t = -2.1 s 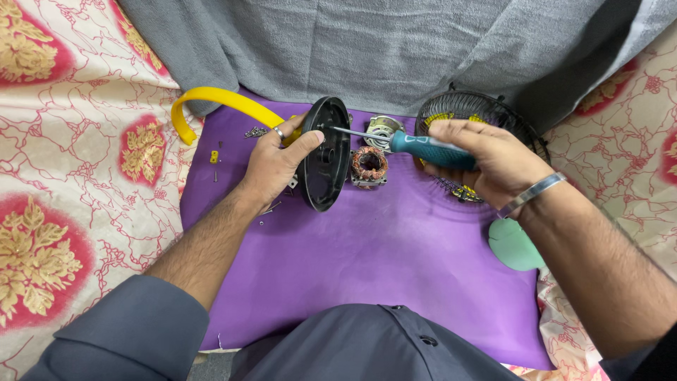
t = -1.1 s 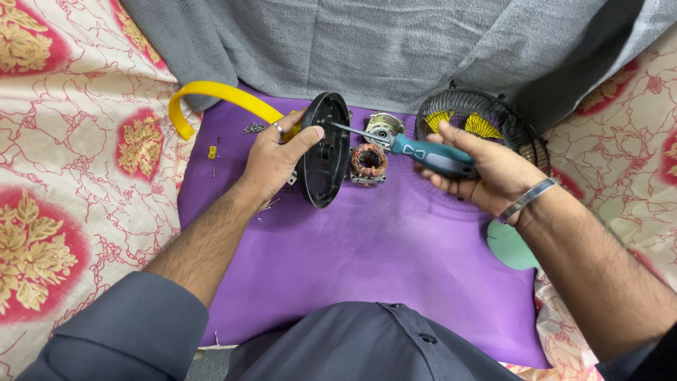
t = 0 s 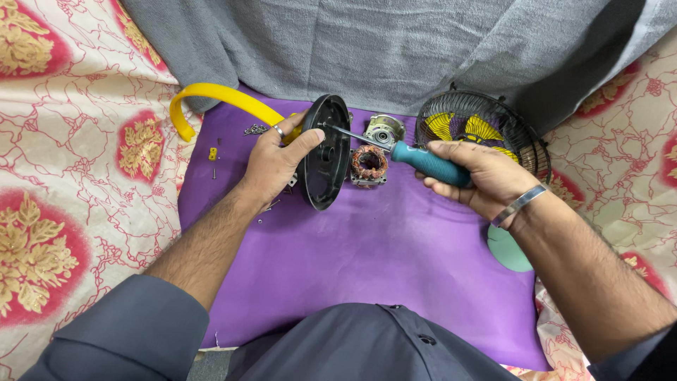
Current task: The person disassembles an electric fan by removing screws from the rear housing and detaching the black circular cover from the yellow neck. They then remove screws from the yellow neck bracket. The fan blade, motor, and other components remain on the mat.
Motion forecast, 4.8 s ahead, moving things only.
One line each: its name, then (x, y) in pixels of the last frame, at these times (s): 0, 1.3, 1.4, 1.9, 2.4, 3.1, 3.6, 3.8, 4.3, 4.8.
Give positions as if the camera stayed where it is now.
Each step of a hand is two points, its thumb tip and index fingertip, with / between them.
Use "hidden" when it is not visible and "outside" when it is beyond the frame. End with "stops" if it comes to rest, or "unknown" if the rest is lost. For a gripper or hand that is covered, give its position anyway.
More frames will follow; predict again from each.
teal-handled screwdriver: (404, 152) (404, 153) (403, 153) (404, 148) (405, 153) (437, 198) (427, 246) stops
right hand: (438, 147)/(424, 151) (439, 142)/(415, 150) (437, 146)/(422, 146) (440, 147)/(432, 143) (431, 164)/(423, 152) (437, 215)/(444, 205) (389, 179)/(397, 173) (338, 136)/(342, 130) (329, 136)/(330, 129) (332, 128)/(332, 124)

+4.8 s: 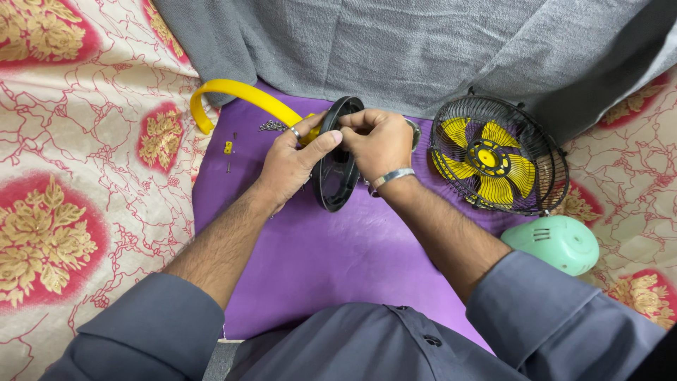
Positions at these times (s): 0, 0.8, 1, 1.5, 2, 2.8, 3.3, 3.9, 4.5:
black round fan base with yellow neck: (334, 156) (336, 150) (343, 144) (343, 139) (340, 139) (342, 147) (339, 149) (331, 151) (330, 150)
teal-handled screwdriver: (431, 250) (431, 250) (431, 250) (431, 250) (431, 250) (431, 250) (431, 250) (427, 229) (428, 209)
left hand: (336, 134)/(335, 114) (319, 120)/(330, 127) (329, 128)/(337, 129) (297, 137)/(301, 143) (273, 188)/(266, 195) (334, 134)/(309, 115) (327, 129)/(311, 113) (306, 124)/(295, 129) (304, 122)/(309, 124)
right hand: (344, 125)/(344, 122) (338, 131)/(337, 124) (334, 131)/(335, 126) (322, 148)/(332, 132) (316, 154)/(329, 140) (343, 172)/(348, 161) (346, 175)/(348, 146) (419, 212)/(434, 190) (429, 226)/(439, 212)

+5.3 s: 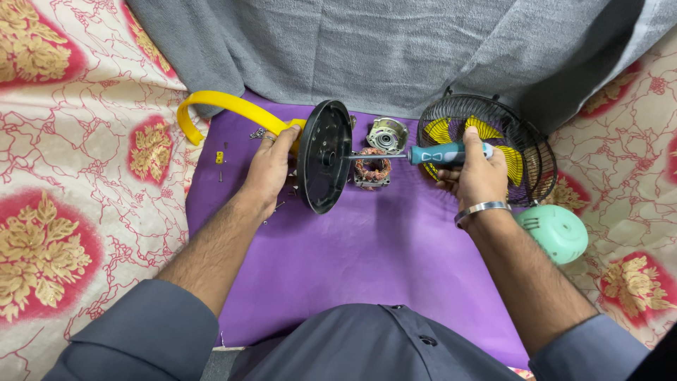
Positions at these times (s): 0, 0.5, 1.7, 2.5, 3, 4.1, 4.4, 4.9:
teal-handled screwdriver: (420, 155) (411, 151) (400, 151) (400, 146) (403, 137) (400, 142) (401, 140) (402, 147)
right hand: (474, 128)/(470, 147) (463, 125)/(459, 144) (451, 126)/(446, 145) (443, 119)/(449, 136) (444, 121)/(451, 116) (462, 122)/(464, 118) (469, 120)/(464, 115) (466, 125)/(471, 119)

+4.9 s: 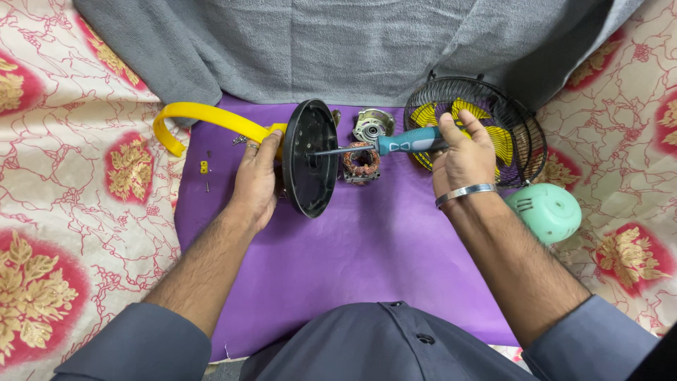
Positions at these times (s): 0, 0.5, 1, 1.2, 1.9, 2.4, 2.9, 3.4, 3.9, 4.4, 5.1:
teal-handled screwdriver: (387, 144) (385, 133) (384, 134) (384, 127) (387, 136) (386, 131) (387, 127) stops
right hand: (451, 115)/(456, 109) (449, 105)/(451, 100) (452, 104)/(453, 98) (458, 97)/(456, 87) (453, 117)/(453, 105) (450, 109)/(455, 91) (455, 104)/(458, 83) (455, 102)/(458, 83) (454, 96)/(450, 84) (459, 99)/(455, 95) (457, 101)/(457, 83)

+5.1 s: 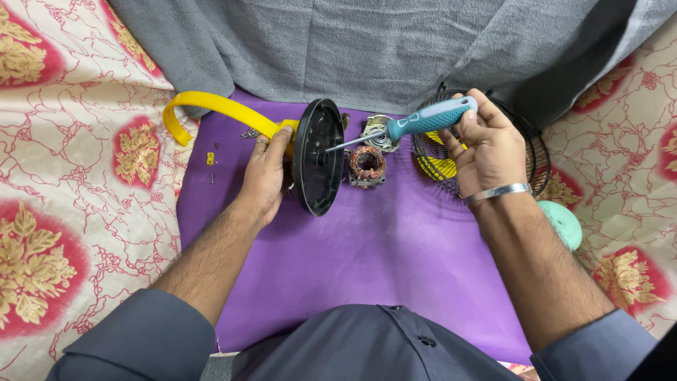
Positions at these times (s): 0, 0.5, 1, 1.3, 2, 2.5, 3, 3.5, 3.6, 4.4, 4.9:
teal-handled screwdriver: (401, 127) (400, 132) (403, 132) (402, 130) (399, 132) (400, 133) (399, 142) (433, 175) (437, 180) (422, 177) (400, 171)
right hand: (471, 107)/(472, 91) (473, 108)/(467, 102) (466, 113)/(471, 102) (469, 105)/(463, 97) (467, 114)/(466, 104) (463, 121)/(465, 105) (456, 128)/(456, 121) (483, 183)/(482, 181) (480, 192)/(491, 191) (355, 156)/(359, 148) (319, 154)/(327, 155)

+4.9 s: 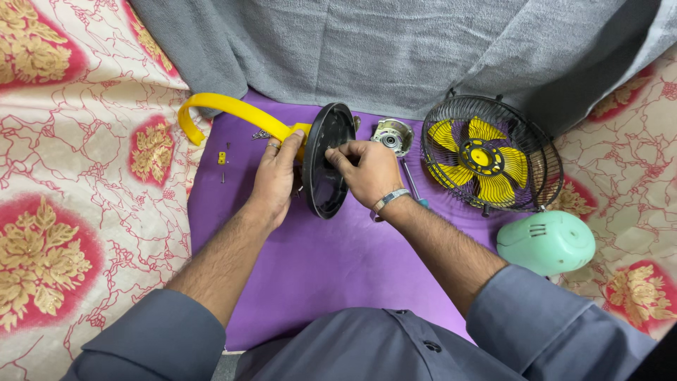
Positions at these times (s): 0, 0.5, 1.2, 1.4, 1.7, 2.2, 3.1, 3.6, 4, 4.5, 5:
teal-handled screwdriver: (419, 200) (419, 200) (419, 200) (419, 200) (419, 200) (419, 200) (430, 207) (444, 190) (477, 161) (417, 174) (413, 176)
small dark metal screw: hidden hidden (329, 159) (327, 158) hidden hidden (363, 221) stops
right hand: (330, 156)/(338, 156) (330, 158)/(340, 159) (333, 164)/(337, 157) (332, 167)/(336, 156) (337, 164)/(340, 157) (366, 218)/(367, 208) (426, 217)/(437, 206) (441, 203)/(460, 197) (510, 136)/(524, 146) (482, 156)/(466, 169) (475, 170)/(452, 186)

